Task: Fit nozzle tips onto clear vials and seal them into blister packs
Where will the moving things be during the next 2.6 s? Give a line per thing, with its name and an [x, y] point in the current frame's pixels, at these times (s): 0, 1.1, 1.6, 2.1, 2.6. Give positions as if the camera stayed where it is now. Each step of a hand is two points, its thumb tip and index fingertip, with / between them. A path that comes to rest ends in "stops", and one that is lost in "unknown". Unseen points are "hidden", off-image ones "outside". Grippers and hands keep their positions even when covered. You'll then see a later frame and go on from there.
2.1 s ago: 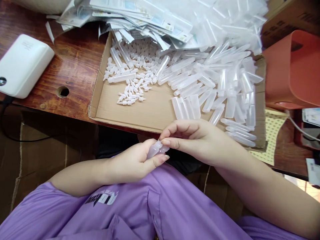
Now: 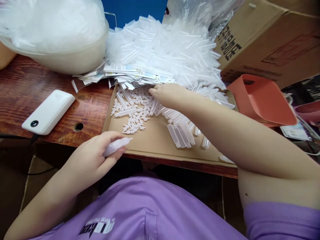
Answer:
pair of clear vials with nozzle tips: [117, 145] [168, 154] [168, 133] [165, 131] [224, 162]
left hand: [123, 147]/[122, 140] [158, 150]/[158, 149] [159, 141]/[159, 138] [176, 127]/[177, 131] [214, 151]/[210, 151]
right hand: [159, 95]/[153, 96] [161, 104]/[153, 103] [205, 117]/[189, 114] [204, 122]/[188, 112] outside

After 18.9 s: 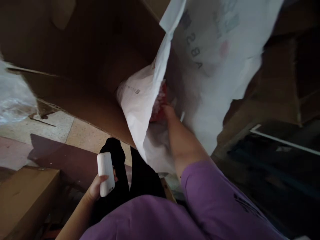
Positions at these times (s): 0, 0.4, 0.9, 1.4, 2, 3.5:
orange-red plastic basket: [159, 103] [168, 107] [182, 107] [199, 136] outside hidden
white power bank: [106, 173] [92, 184] [71, 222] outside outside hidden
batch of white nozzle tips: [159, 100] [167, 100] [188, 96] [199, 108] [177, 153] hidden
left hand: [109, 176]/[114, 165] [97, 188]/[102, 178] [75, 235]/[83, 209] outside outside unknown
right hand: [161, 99]/[159, 99] [170, 107]/[169, 106] [184, 116]/[181, 112] [222, 153]/[209, 139] unknown

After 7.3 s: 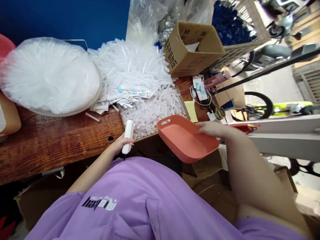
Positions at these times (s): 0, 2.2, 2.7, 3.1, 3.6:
orange-red plastic basket: [187, 138] hidden hidden hidden outside
white power bank: [128, 137] hidden outside outside outside

